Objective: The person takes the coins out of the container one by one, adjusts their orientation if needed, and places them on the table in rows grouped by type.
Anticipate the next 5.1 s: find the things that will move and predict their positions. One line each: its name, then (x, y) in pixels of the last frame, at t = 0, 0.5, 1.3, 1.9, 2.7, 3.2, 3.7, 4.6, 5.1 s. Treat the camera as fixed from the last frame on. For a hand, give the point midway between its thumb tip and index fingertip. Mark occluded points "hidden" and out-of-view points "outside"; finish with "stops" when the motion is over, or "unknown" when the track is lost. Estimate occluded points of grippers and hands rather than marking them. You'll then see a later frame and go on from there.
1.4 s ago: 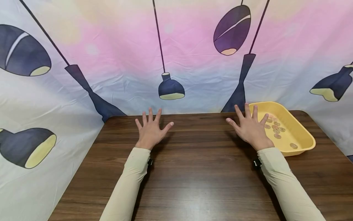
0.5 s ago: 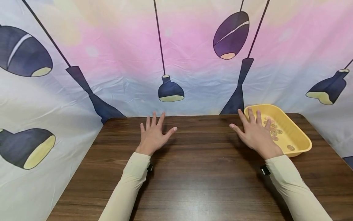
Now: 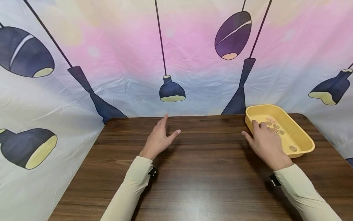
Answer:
yellow plastic tray: (280, 131) (279, 131) (268, 131) (252, 132) (242, 133) (230, 129) (217, 127) (202, 123) (200, 124)
silver coin: hidden hidden hidden (239, 125) (228, 126) (216, 124) (203, 125) (190, 123) (186, 123)
copper coin: hidden hidden hidden hidden (224, 122) (211, 120) (198, 122) (184, 121) (182, 121)
copper coin: hidden hidden hidden (241, 132) (232, 133) (221, 130) (209, 130) (196, 127) (193, 127)
left hand: (169, 122) (178, 128) (194, 133) (202, 126) (205, 125) (197, 128) (186, 130) (171, 129) (168, 128)
right hand: (245, 127) (255, 134) (246, 138) (236, 143) (241, 138) (256, 128) (242, 126) (224, 120) (220, 120)

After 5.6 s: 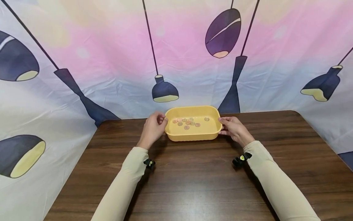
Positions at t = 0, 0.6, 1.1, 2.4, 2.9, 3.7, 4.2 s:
left hand: (162, 119) (176, 121) (175, 123) (175, 128) (177, 129) (177, 124) (174, 123)

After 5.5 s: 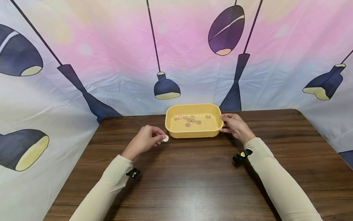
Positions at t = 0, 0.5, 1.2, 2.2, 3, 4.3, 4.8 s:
silver coin: (165, 138) (168, 149) (168, 146) stops
left hand: (161, 138) (162, 149) (161, 148) (163, 143) (174, 116) stops

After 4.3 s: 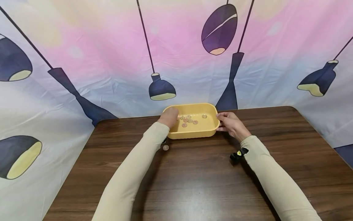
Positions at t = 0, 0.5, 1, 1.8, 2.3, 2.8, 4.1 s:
copper coin: hidden hidden hidden hidden (169, 128) (164, 145) (164, 163)
left hand: (171, 118) (171, 118) (173, 118) (170, 122) (165, 130) (159, 146) (156, 161)

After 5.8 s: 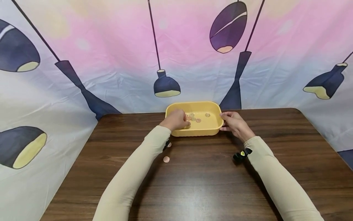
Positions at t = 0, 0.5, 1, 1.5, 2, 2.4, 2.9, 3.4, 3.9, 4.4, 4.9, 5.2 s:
copper coin: hidden hidden hidden hidden (187, 122) (187, 124) (184, 133) (186, 147) (183, 158) stops
left hand: (181, 125) (182, 124) (183, 126) (184, 126) (184, 123) (183, 125) (180, 132) (178, 145) (178, 156) (179, 157) (179, 157) (178, 153)

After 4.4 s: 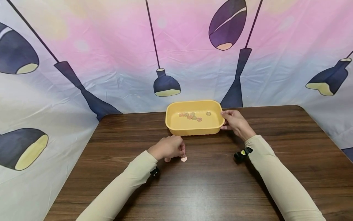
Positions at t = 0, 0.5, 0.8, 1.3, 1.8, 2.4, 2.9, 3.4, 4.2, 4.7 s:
left hand: (180, 157) (179, 156) (179, 152) (179, 136) (180, 114) (182, 116) (181, 119) (181, 120) (182, 121) (184, 123)

